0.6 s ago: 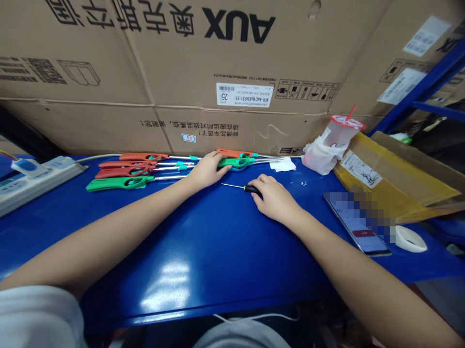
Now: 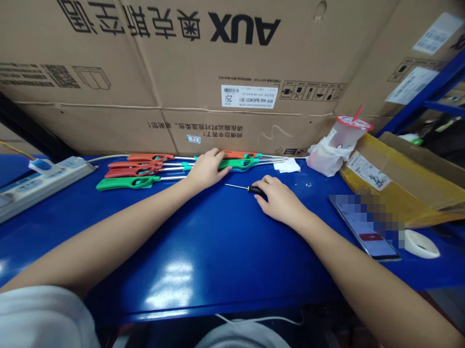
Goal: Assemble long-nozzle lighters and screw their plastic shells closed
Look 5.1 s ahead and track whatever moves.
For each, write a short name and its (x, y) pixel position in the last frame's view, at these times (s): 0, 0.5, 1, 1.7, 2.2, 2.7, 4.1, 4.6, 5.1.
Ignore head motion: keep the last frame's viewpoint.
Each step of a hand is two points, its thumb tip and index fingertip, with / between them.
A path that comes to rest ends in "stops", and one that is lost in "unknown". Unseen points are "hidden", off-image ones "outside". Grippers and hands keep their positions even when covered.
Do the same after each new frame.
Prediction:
green long-nozzle lighter: (136, 182) (139, 181) (215, 215) (232, 231) (230, 233) (226, 237) (227, 241) (227, 234) (229, 232)
green plastic shell half: (126, 182) (121, 182) (200, 210) (221, 227) (221, 233) (222, 218) (223, 230) (222, 243) (224, 241)
small teal plastic piece: hidden (195, 178) (275, 235) (302, 241) hidden hidden hidden hidden hidden
left hand: (229, 168)/(226, 160) (180, 182)/(179, 183) (253, 231)/(255, 231) (214, 242)/(222, 218) (215, 240)/(219, 231) (215, 224)/(219, 218) (207, 235)/(220, 229) (207, 251)/(218, 233) (214, 248)/(217, 231)
right hand: (258, 195)/(252, 188) (264, 191)/(260, 187) (251, 188)/(249, 185) (244, 224)/(250, 223) (250, 238)/(251, 232) (246, 225)/(251, 227) (256, 234)/(255, 231) (257, 239)/(259, 235) (249, 242)/(253, 233)

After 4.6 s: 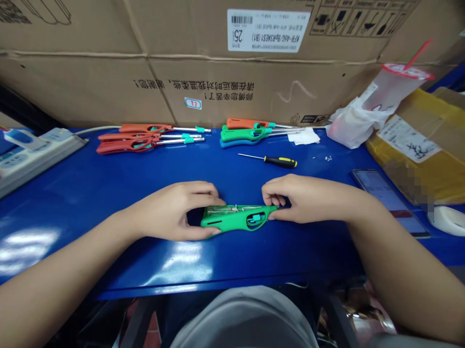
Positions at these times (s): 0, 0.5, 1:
green long-nozzle lighter: (238, 211) (241, 209) (243, 193)
green plastic shell half: (235, 221) (237, 219) (241, 198)
left hand: (218, 229)/(229, 210) (225, 226)/(228, 209) (225, 212)/(230, 191)
right hand: (272, 217)/(275, 212) (264, 220)/(268, 210) (260, 206)/(267, 201)

